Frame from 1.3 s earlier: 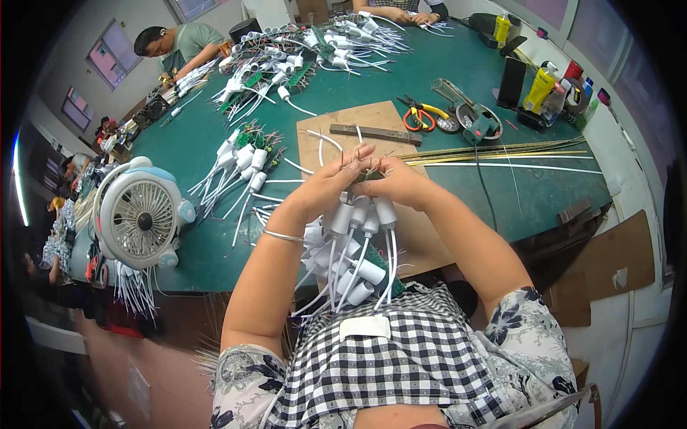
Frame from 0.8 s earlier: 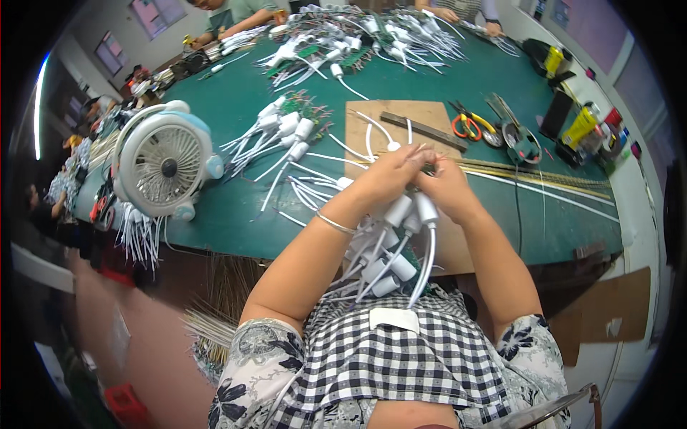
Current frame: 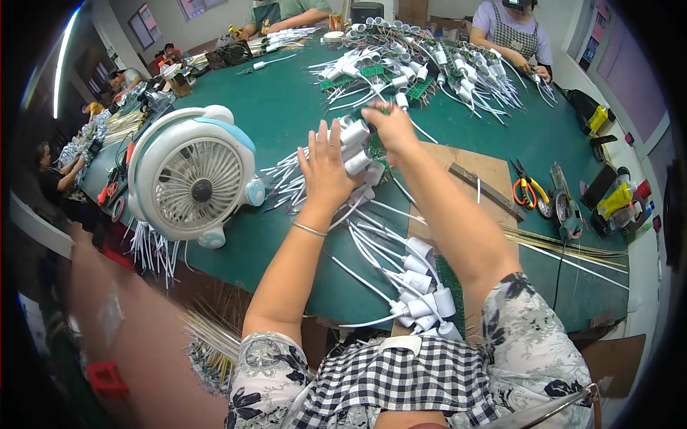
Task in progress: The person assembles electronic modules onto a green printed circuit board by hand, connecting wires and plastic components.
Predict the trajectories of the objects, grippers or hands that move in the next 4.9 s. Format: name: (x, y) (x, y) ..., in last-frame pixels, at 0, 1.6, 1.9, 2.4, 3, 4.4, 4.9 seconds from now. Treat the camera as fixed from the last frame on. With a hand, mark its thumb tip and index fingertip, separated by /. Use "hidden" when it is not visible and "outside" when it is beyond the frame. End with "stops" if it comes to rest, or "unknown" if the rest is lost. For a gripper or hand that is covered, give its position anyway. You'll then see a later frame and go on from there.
green circuit board strip with white sockets: (432, 306) (418, 328) (408, 344) (397, 345) (425, 343) (425, 326) (440, 318)
left hand: (358, 176)/(334, 124) (419, 306)/(427, 303) (419, 342)/(427, 351) (416, 338)/(435, 306) (425, 347)/(442, 300) (426, 332)/(442, 311) (438, 327)/(452, 293)
right hand: (362, 109)/(366, 107) (456, 341)/(458, 324) (446, 374)/(434, 338) (426, 371)/(417, 341) (499, 371)/(501, 362) (479, 353)/(482, 349) (455, 323)/(460, 309)

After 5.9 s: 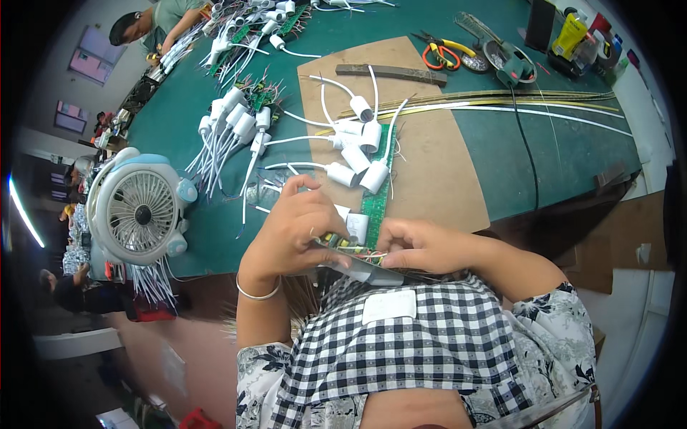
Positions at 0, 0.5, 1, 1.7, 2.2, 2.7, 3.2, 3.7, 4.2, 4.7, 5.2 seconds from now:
green circuit board strip with white sockets: (356, 254) (374, 283) (364, 286) (350, 259) (359, 233) (361, 246) (359, 254) (370, 267) (379, 274) (376, 265) (389, 280)
left hand: (349, 265)/(342, 237) (339, 270)/(341, 273) (340, 276)/(340, 283) (337, 266)/(320, 244) (342, 239)/(326, 210) (340, 254)/(325, 229) (342, 255)/(331, 242) (341, 256)/(340, 261) (346, 264)/(349, 274) (343, 254)/(344, 259) (344, 267)/(348, 277)
right hand: (385, 266)/(382, 255) (424, 254)/(413, 239) (386, 279)/(366, 268) (412, 249)/(399, 241) (375, 241)/(377, 226) (413, 287)/(388, 238) (397, 264)/(402, 252) (408, 278)/(408, 265) (420, 276)/(424, 265) (410, 282)/(412, 257) (433, 288)/(432, 274)

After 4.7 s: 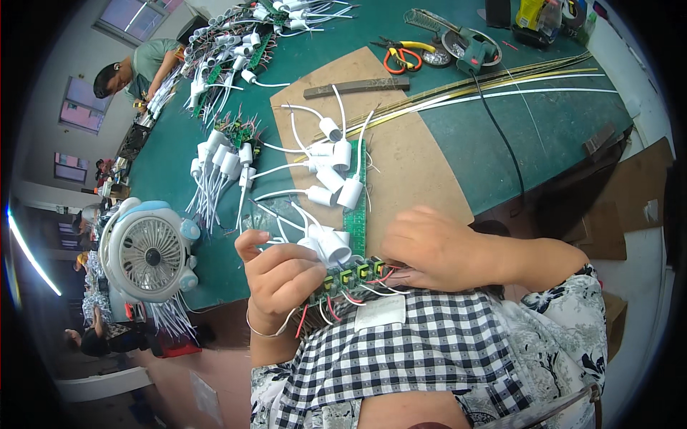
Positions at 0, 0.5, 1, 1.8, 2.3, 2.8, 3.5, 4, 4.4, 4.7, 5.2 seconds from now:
green circuit board strip with white sockets: (354, 275) (365, 287) (384, 292) (383, 284) (364, 267) (331, 226) (351, 221) (342, 223) (347, 226) (349, 227) (347, 249)
left hand: (321, 268)/(321, 273) (323, 280)/(325, 289) (330, 306)/(340, 317) (328, 289)/(336, 301) (318, 262)/(317, 267) (291, 218)/(281, 194) (312, 208)/(311, 194) (309, 223)/(298, 202) (306, 221)/(297, 201) (307, 222)/(296, 204) (302, 258)/(292, 228)
right hand: (392, 286)/(392, 262) (409, 290)/(407, 277) (472, 270)/(438, 274) (429, 275)/(425, 264) (413, 281)/(394, 249) (363, 229)/(358, 225) (361, 219)/(360, 207) (393, 251)/(385, 229) (408, 252)/(400, 236) (419, 238)/(425, 230) (418, 269)/(402, 247)

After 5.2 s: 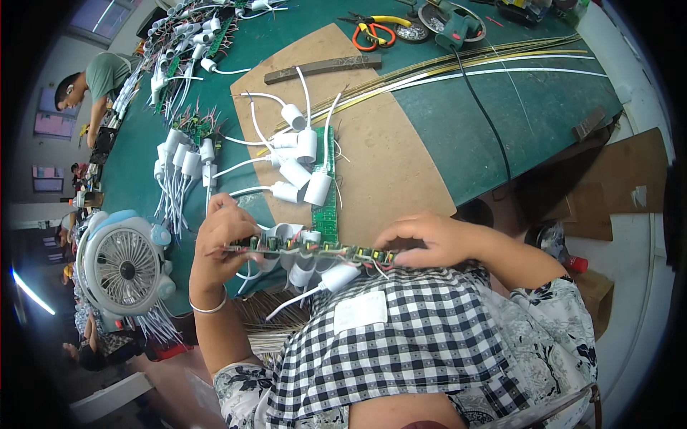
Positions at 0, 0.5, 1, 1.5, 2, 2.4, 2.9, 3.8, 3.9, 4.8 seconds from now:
green circuit board strip with white sockets: (317, 251) (326, 266) (307, 222) (329, 248) (320, 207) (329, 167) (326, 156) (331, 150) (319, 158) (260, 182)
left hand: (269, 266)/(256, 233) (275, 285)/(254, 253) (242, 239)/(235, 215) (256, 270)/(236, 238) (259, 200)/(252, 194) (281, 154)/(280, 150) (301, 156)/(287, 144) (305, 149)/(309, 133) (289, 152)/(296, 128) (236, 156)/(240, 141)
right hand: (396, 266)/(378, 242) (405, 266)/(398, 260) (438, 153)/(409, 142) (424, 235)/(399, 233) (451, 178)/(446, 166) (384, 183)/(372, 150) (374, 134)/(381, 121) (457, 98)/(429, 82) (382, 143)/(358, 120) (249, 163)/(244, 154)

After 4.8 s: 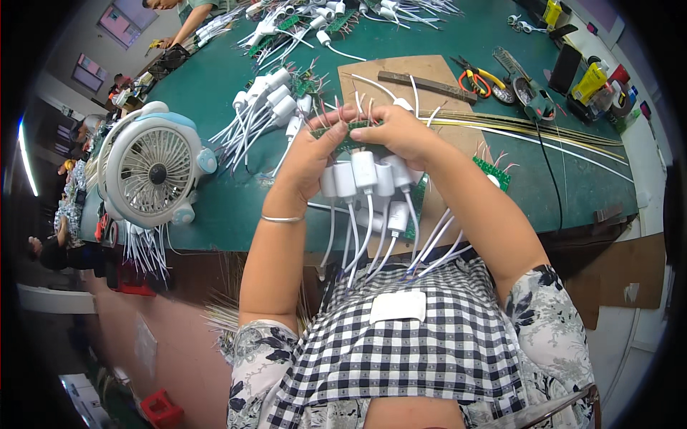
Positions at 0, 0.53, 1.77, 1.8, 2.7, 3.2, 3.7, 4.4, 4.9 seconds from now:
green circuit board strip with white sockets: (356, 156) (341, 169) (309, 197) (304, 193) (291, 101) (285, 107) hidden hidden hidden
green circuit board strip with white sockets: (411, 202) (411, 202) (411, 202) (411, 202) (411, 202) (410, 183) (351, 164) (333, 171) (337, 202)
left hand: (347, 123)/(350, 113) (324, 134)/(330, 128) (286, 132)/(296, 119) (284, 125)/(291, 109) (287, 131)/(281, 84) (403, 161)/(388, 138) (332, 162)/(286, 121) (295, 182)/(296, 124) (340, 201)/(329, 182)
right hand: (352, 135)/(346, 126) (328, 155)/(329, 148) (281, 173)/(282, 165) (275, 173)/(276, 166) (320, 46)/(332, 43) (424, 145)/(432, 139) (332, 143)/(326, 92) (311, 181)/(335, 150) (337, 209)/(344, 194)

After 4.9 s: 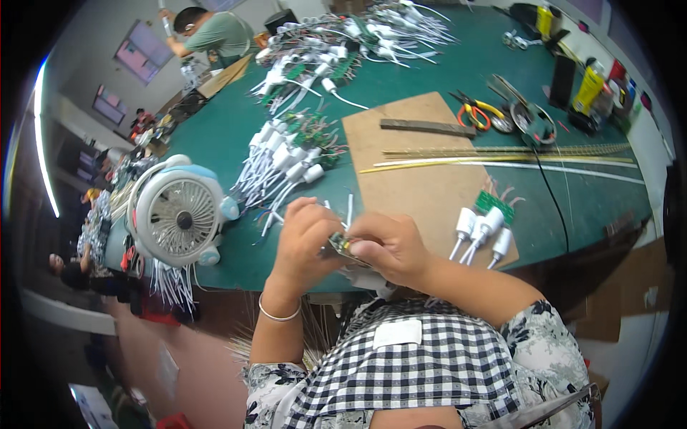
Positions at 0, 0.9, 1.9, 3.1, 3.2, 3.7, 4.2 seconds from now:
green circuit board strip with white sockets: (346, 247) (340, 248) (347, 275) (345, 268) (343, 271) (349, 267) (349, 267)
left hand: (350, 245)/(338, 230) (323, 250)/(324, 256) (326, 286)/(328, 291) (344, 286)/(345, 293) (342, 286)/(343, 293) (337, 280)/(339, 281) (339, 279)/(341, 281)
right hand: (343, 254)/(350, 241) (358, 287)/(346, 264) (373, 284)/(363, 276) (372, 281)/(367, 275) (374, 280)/(369, 275) (396, 295)/(389, 285) (373, 299)/(369, 295)

